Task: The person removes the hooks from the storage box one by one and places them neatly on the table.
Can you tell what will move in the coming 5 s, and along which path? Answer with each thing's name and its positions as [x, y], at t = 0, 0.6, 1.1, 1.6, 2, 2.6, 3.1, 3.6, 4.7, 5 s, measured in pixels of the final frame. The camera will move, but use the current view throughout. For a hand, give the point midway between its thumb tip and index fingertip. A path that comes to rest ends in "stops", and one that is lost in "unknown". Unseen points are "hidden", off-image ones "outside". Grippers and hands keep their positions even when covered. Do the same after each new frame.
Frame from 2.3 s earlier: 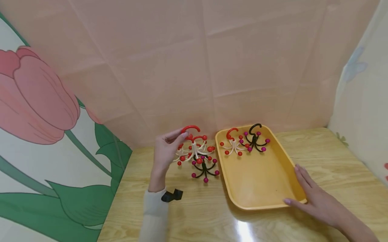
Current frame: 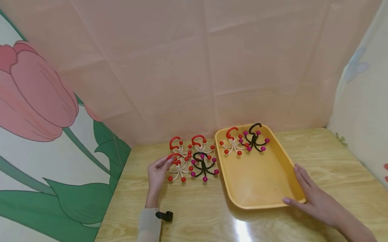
left hand: [178, 157] [178, 158] [179, 151] [195, 141] [223, 137] [251, 127] [261, 126] [263, 129] stops

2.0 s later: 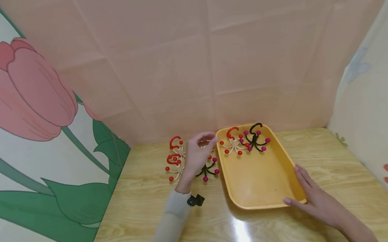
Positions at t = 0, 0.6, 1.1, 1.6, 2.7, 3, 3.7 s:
black multi-prong hook with magenta beads: [255, 138] [255, 138] [255, 138] [255, 138] [254, 139] [254, 137] [255, 130]
left hand: [224, 137] [252, 127] [262, 126] [264, 129] [263, 131] [262, 129] [260, 121]

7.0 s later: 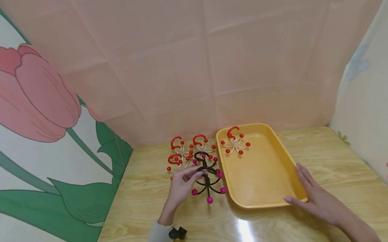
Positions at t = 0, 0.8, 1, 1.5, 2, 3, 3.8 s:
black multi-prong hook with magenta beads: [207, 183] [205, 187] stops
left hand: [211, 170] [207, 177] [208, 179] [206, 180] [206, 179] [226, 137] [236, 122]

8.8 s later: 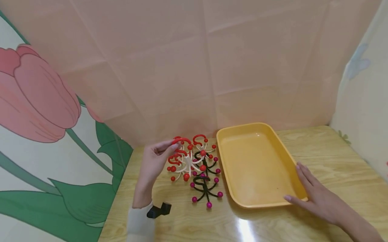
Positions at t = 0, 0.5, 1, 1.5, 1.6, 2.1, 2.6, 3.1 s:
white multi-prong hook with red hanger and red beads: [187, 159] [177, 174] [171, 187] [176, 190] stops
left hand: [186, 144] [172, 160] [167, 175] [172, 179] [173, 179] stops

